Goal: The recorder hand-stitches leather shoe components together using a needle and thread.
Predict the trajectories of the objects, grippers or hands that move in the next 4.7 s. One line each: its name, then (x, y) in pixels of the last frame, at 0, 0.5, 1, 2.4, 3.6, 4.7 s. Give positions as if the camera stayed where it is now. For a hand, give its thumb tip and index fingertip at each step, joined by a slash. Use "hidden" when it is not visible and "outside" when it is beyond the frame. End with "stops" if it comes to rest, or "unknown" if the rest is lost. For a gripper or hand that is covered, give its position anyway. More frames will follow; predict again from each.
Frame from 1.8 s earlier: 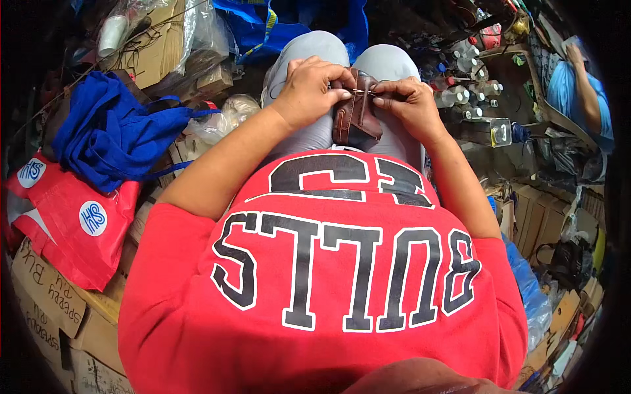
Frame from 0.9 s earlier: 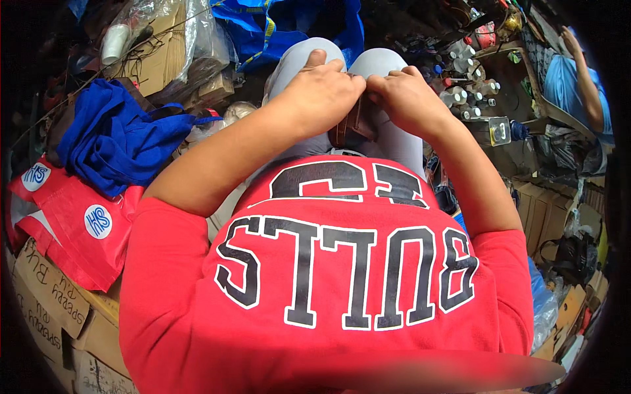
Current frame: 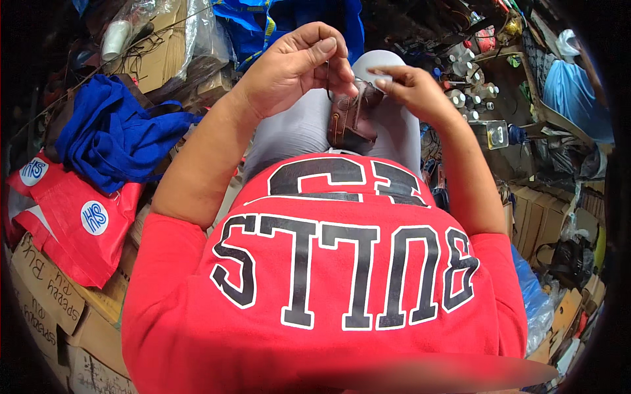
sewing needle with dark thread: (369, 83) (382, 90) (395, 98) (375, 95) (368, 94) (368, 95)
sewing needle with dark thread: (328, 74) hidden hidden hidden (349, 93) (350, 94)
left hand: (327, 39)/(343, 51) (250, 78)/(249, 72) (347, 93)/(361, 76) (356, 94)/(360, 81) (336, 91)/(342, 88) (342, 97)/(348, 89)
right hand: (376, 83)/(369, 75) (443, 123)/(456, 129) (413, 107)/(400, 93) (383, 97)/(380, 94) (390, 99)/(372, 93) (369, 102)/(370, 91)

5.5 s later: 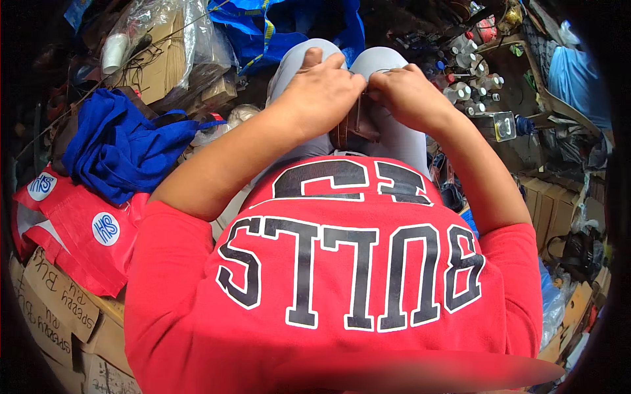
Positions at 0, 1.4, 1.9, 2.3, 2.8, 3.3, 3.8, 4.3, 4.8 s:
small brown leather shoe: (356, 125) (357, 108) (356, 120) (365, 120) (362, 121) stops
sewing needle with dark thread: hidden (446, 109) (427, 106) (410, 104) (386, 101) (384, 100) (383, 101) (376, 100) (376, 100)
left hand: (342, 91)/(352, 89) (244, 93)/(231, 94) (345, 95)/(363, 81) (361, 101)/(367, 88) stops
right hand: (380, 95)/(377, 93) (449, 112)/(465, 118) (383, 103)/(374, 88) (470, 98)/(465, 81) (399, 110)/(395, 102) (394, 105)/(391, 100) (396, 106)/(390, 99) (386, 105)/(379, 98) (388, 105)/(380, 98)

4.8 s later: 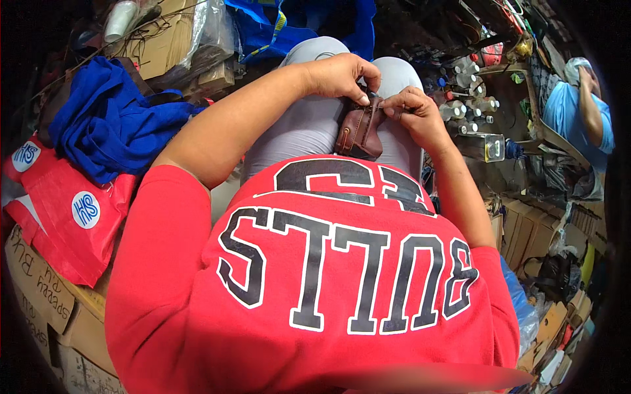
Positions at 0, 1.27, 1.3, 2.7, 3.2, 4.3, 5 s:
sewing needle with dark thread: (380, 107) (371, 104) (371, 104) (372, 103) (381, 104) (411, 81) hidden
sewing needle with dark thread: hidden (359, 104) (359, 104) (356, 102) (351, 99) (336, 56) hidden
left hand: (365, 106)/(371, 95) (347, 101)/(354, 97) (347, 101)/(355, 97) (349, 104)/(352, 95) (338, 103)/(335, 96) (325, 53)/(329, 52) (283, 73)/(292, 57)
right hand: (390, 114)/(383, 106) (396, 112)/(377, 103) (395, 112)/(377, 103) (369, 109)/(371, 101) (389, 110)/(395, 106) (428, 70)/(417, 73) (430, 125)/(430, 113)

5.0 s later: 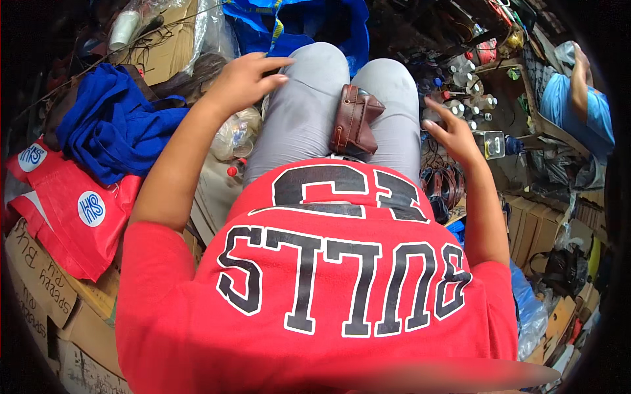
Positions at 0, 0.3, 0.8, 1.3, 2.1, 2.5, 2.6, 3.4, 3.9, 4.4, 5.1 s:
sewing needle with dark thread: hidden hidden hidden (389, 114) (381, 113) (376, 113) (376, 114) (370, 113) (366, 111) stops
sewing needle with dark thread: hidden hidden hidden hidden hidden hidden hidden (347, 93) (351, 111) stops
left hand: (282, 78)/(290, 62) (346, 100)/(360, 91) (361, 109)/(372, 95) (361, 109)/(369, 98) (361, 110)/(370, 99) (356, 111)/(365, 99) (357, 112)/(366, 100) (333, 104)/(344, 95) (341, 113)/(349, 107) (351, 114)/(361, 111) (342, 108)/(353, 105)
right hand: (427, 124)/(427, 112) (385, 112)/(373, 97) (438, 109)/(433, 87) (398, 123)/(397, 114) (394, 116)/(384, 109) (381, 117)/(380, 111) (382, 117)/(381, 113) (386, 129)/(374, 118) (394, 114)/(373, 110) (390, 115)/(371, 110) (388, 115)/(371, 108)

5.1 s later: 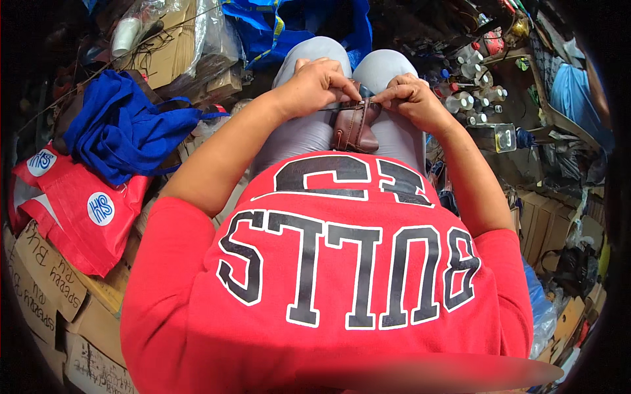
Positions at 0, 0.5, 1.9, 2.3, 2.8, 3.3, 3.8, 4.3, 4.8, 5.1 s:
sewing needle with dark thread: (370, 102) (376, 102) (371, 108) (374, 104) (386, 103) (400, 102) (413, 102) hidden hidden hidden
sewing needle with dark thread: (355, 103) (361, 102) (354, 108) (359, 104) (344, 96) (327, 89) (309, 81) hidden hidden hidden
left hand: (345, 101)/(356, 98) (352, 106)/(361, 101) (354, 113)/(349, 109) (350, 102)/(343, 100) (348, 108)/(354, 103) (257, 105)/(262, 100) (311, 81)/(298, 75) (257, 77)/(260, 71) (375, 69)/(383, 56) (322, 55)/(324, 46)
right hand: (394, 108)/(376, 101) (390, 109)/(377, 97) (374, 112)/(379, 113) (379, 107)/(384, 108) (387, 108)/(383, 106) (452, 118)/(448, 113) (417, 104)/(416, 103) (465, 113)/(453, 115) (390, 53)/(370, 17) (358, 102)/(357, 89)

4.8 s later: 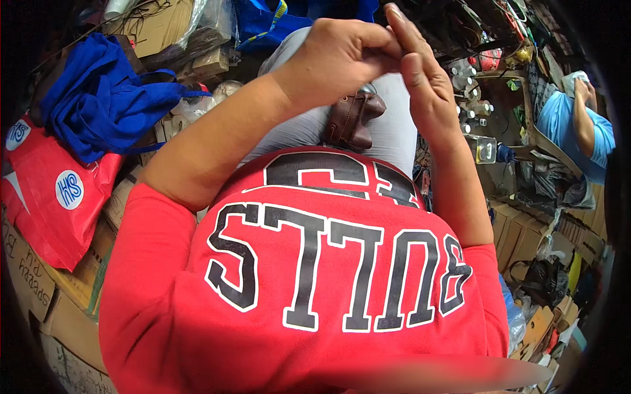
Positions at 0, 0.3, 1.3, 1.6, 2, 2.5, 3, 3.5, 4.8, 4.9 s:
small brown leather shoe: (352, 118) (348, 116) (351, 120) (357, 132) (351, 111) (343, 138) (348, 136) (347, 121) stops
left hand: (385, 68)/(395, 56) (329, 45)/(333, 36) (350, 94)/(356, 93) (370, 105)/(371, 101) (366, 131)/(361, 127) (353, 122)/(352, 119) (372, 125)/(389, 127) (350, 103)/(371, 95) (347, 102)/(353, 89) (343, 99)/(345, 74)
right hand: (410, 56)/(393, 16) (356, 98)/(357, 84) (372, 120)/(375, 115) (371, 117)/(372, 112) (422, 115)/(418, 108) (387, 113)/(388, 104) (357, 111)/(359, 90) (362, 110)/(373, 97) (374, 114)/(381, 115) (378, 119)/(384, 116)

